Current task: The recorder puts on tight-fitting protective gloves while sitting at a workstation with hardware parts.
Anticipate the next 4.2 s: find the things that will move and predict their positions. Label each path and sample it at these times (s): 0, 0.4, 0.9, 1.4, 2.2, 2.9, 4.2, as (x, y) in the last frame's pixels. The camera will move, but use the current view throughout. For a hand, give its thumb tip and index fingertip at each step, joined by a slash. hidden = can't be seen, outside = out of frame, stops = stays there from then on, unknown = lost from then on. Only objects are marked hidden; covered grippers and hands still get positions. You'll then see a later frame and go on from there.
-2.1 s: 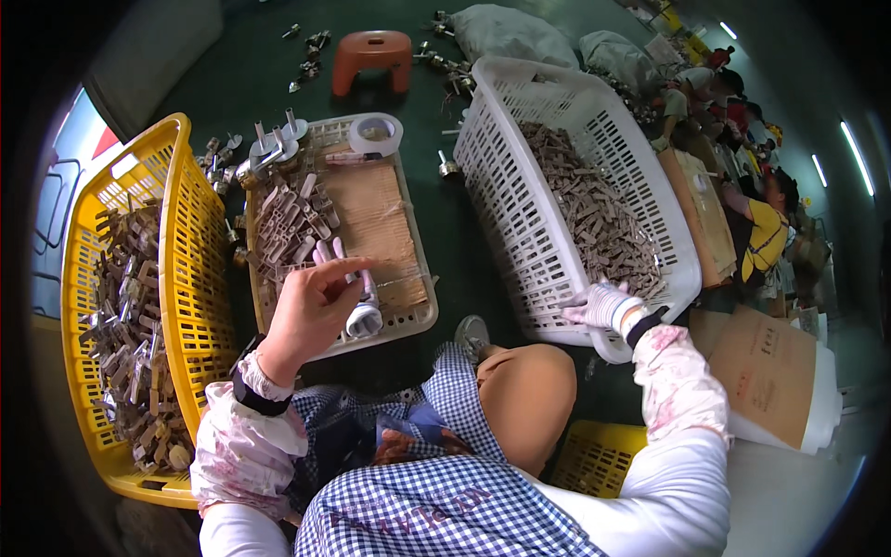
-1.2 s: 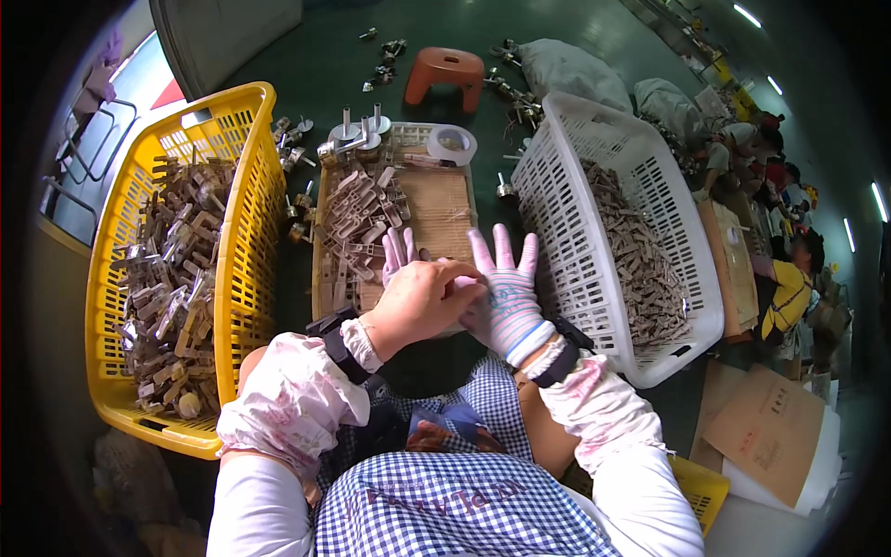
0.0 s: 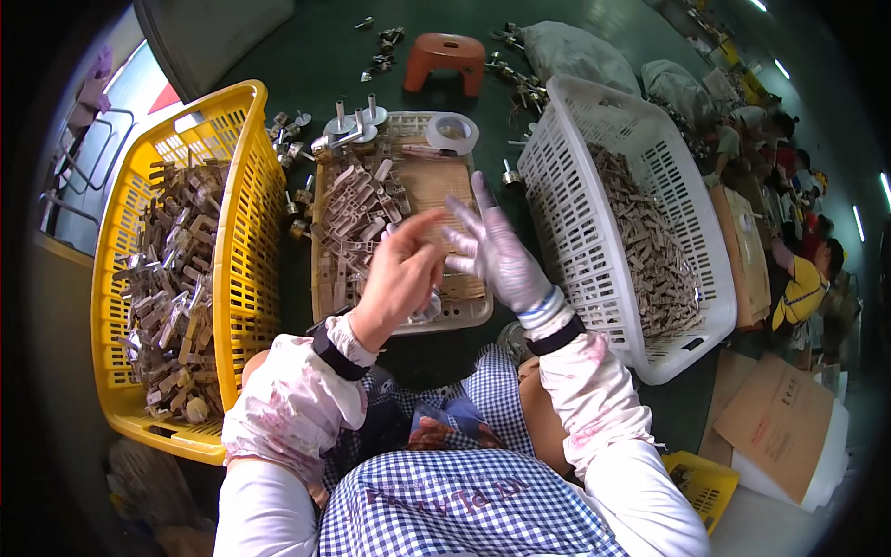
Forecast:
pink striped work glove: (425, 299) (425, 299) (425, 299) (425, 299) (425, 299) (418, 270) (472, 248)
left hand: (438, 249)/(446, 225) (458, 300)/(471, 276) (447, 302)/(449, 248) (471, 310)/(467, 238) (459, 302)/(460, 255) (413, 295)/(410, 280) (448, 293)/(466, 282)
right hand: (494, 219)/(473, 179) (503, 246)/(454, 196) (535, 216)/(462, 196) (537, 210)/(453, 184) (555, 198)/(481, 165) (466, 231)/(471, 226) (474, 234)/(473, 230)

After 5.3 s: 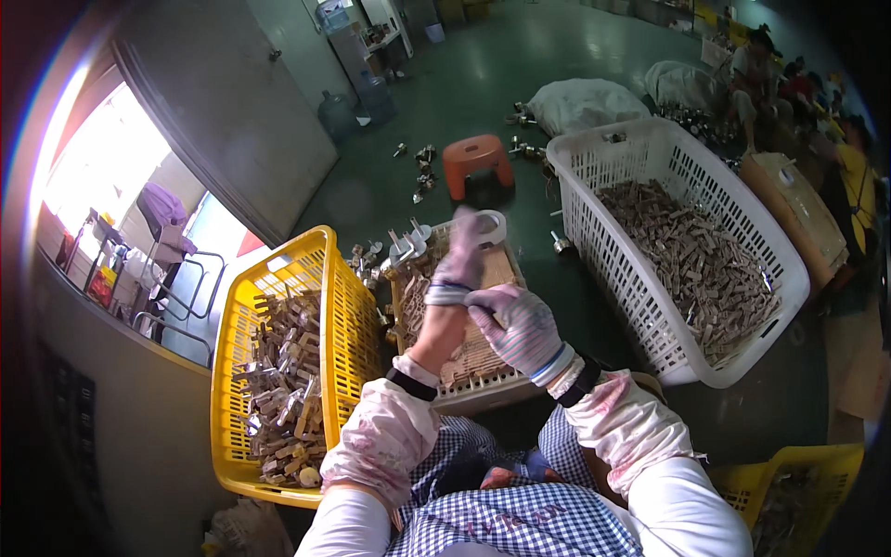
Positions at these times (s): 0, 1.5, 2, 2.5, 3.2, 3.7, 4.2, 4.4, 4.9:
pink striped work glove: (459, 262) (454, 272) (439, 279) (458, 279) (456, 291) (455, 290) (462, 300) (464, 307) (463, 310)
left hand: (475, 288)/(481, 264) (454, 259)/(456, 247) (449, 255)/(459, 240) (481, 262)/(473, 249) (484, 273)/(478, 253) (476, 266)/(466, 242) (491, 294)/(485, 265) (499, 312)/(494, 279) (494, 296)/(491, 270)
right hand: (477, 318)/(478, 292) (463, 320)/(467, 315) (450, 335)/(452, 328) (473, 343)/(474, 314) (483, 301)/(486, 300) (471, 323)/(480, 318) (477, 304)/(476, 311) (469, 318)/(473, 318) (457, 339)/(465, 338)

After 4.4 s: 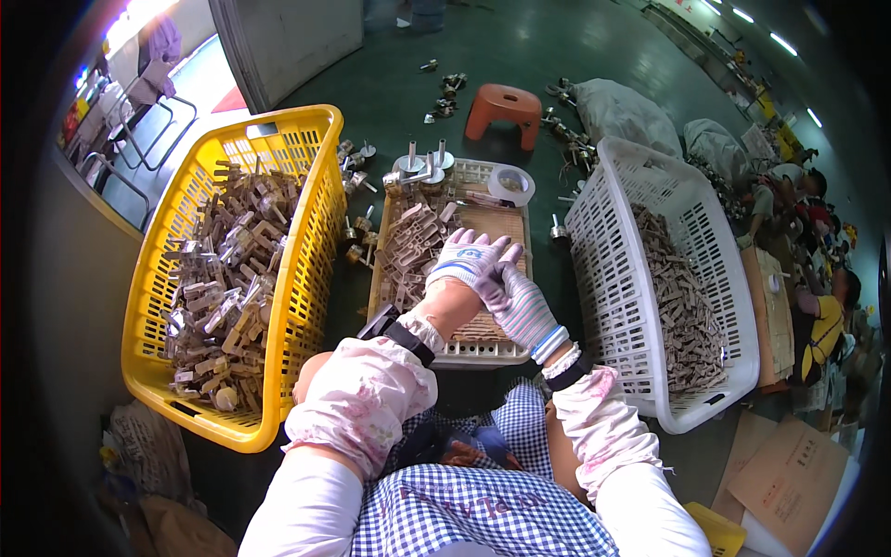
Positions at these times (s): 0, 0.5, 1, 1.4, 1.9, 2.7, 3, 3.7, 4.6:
pink striped work glove: (472, 262) (477, 268) (472, 271) (463, 289) (440, 249) (432, 235) (446, 234) (475, 306) (475, 345)
left hand: (503, 281)/(509, 244) (510, 264)/(516, 235) (513, 269)/(505, 226) (492, 271)/(504, 276) (438, 232)/(457, 209) (435, 184)/(441, 172) (440, 186)/(460, 171) (494, 279)/(504, 274) (504, 322)/(518, 310)
right hand: (482, 280)/(482, 279) (471, 303)/(472, 301) (468, 302)/(467, 301) (489, 271)/(482, 278) (460, 291)/(466, 277) (467, 284)/(451, 290) (461, 294)/(444, 290) (472, 317)/(477, 309) (465, 332)/(465, 340)

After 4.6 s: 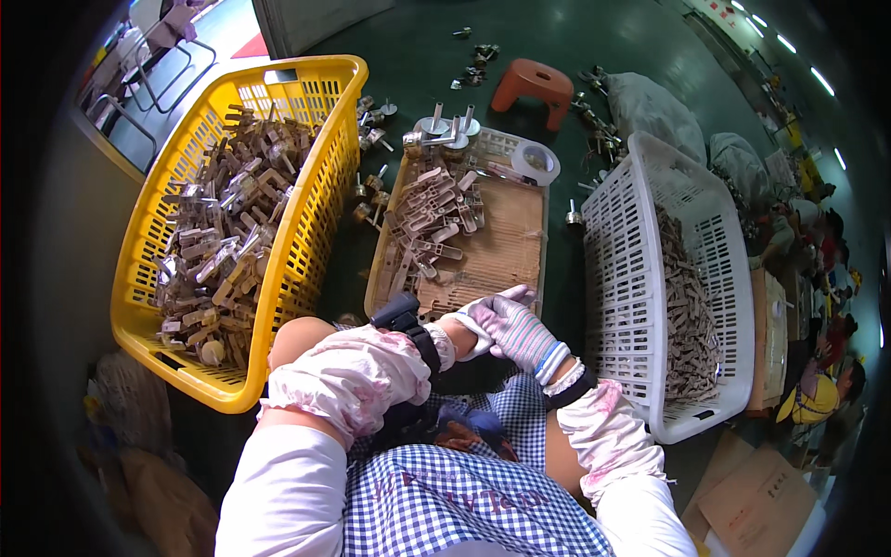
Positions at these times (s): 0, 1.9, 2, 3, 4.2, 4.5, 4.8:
pink striped work glove: (480, 323) (498, 267) (495, 257) (480, 312) (474, 351) (480, 334) (464, 276)
left hand: (514, 303)/(528, 293) (501, 306)/(510, 211) (536, 284)/(560, 230) (516, 348)/(545, 326) (504, 394)/(511, 389) (516, 366)/(539, 349) (518, 278)/(516, 284)
right hand: (473, 309)/(472, 316) (482, 289)/(474, 276) (539, 257)/(534, 242) (558, 265)/(538, 270) (498, 307)/(490, 335) (514, 293)/(492, 308) (588, 275)/(526, 243)

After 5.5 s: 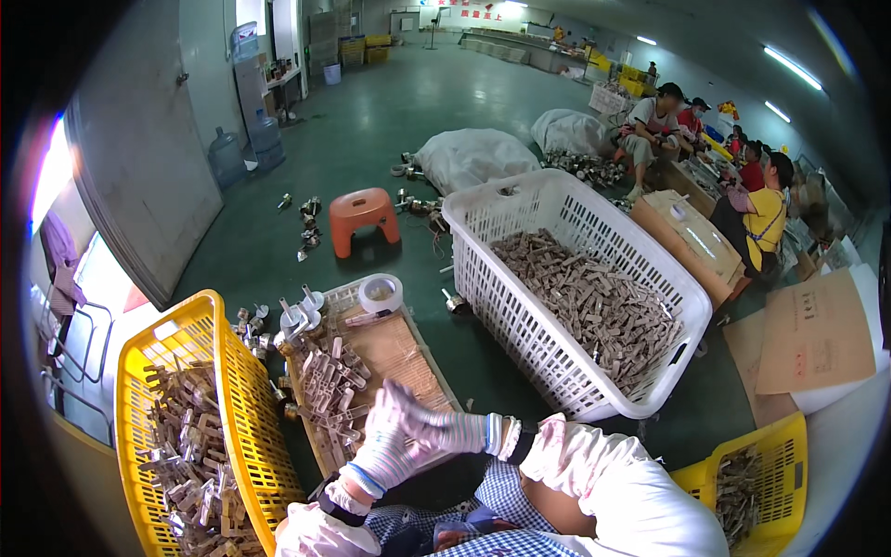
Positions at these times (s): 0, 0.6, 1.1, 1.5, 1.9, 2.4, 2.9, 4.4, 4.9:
pink striped work glove: (388, 446) (386, 463) (385, 450) (396, 465) (402, 438) (400, 440) (436, 467) (413, 527) (344, 428)
left hand: (432, 448)/(414, 394) (430, 468)/(432, 453) (426, 433)/(427, 435) (438, 462)/(441, 431) (429, 401)/(445, 406) (441, 409)/(444, 425) (481, 456)/(472, 451) outside/(500, 528) (377, 399)/(363, 369)
right hand: (405, 440)/(388, 388) (427, 407)/(385, 401) (429, 404)/(395, 365) (406, 454)/(386, 411) (481, 318)/(430, 306) (448, 324)/(423, 318) (436, 336)/(425, 328) (474, 463)/(397, 501) (455, 343)/(441, 356)

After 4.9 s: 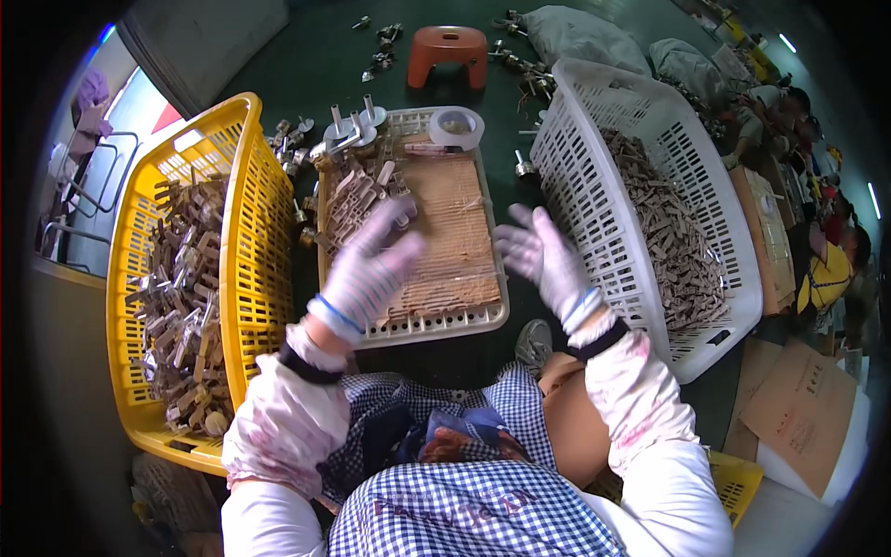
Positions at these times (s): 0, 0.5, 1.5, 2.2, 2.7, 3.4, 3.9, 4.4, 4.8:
pink striped work glove: (368, 272) (330, 272) (351, 275) (401, 325) (400, 326) (396, 319) (427, 386) (407, 353) (440, 394)
white crate topped with cardboard: (409, 223) (424, 231) (381, 243) stops
small cardboard scrap: hidden hidden (454, 227) (503, 280) stops
left hand: (422, 246)/(414, 203) (341, 263)/(342, 271) (389, 258)/(403, 230) (432, 343)/(424, 324) (432, 333)/(421, 325) (462, 341)/(487, 310) (477, 426)/(503, 412) (466, 380)/(502, 371) (500, 439)/(518, 426)
right hand: (537, 209)/(508, 217) (487, 289)/(505, 282) (463, 236)/(456, 239) (501, 207)/(497, 209) (510, 202)/(499, 208) (504, 242)/(433, 247) (478, 349)/(428, 350) (539, 234)/(453, 244) (510, 326)/(419, 317)

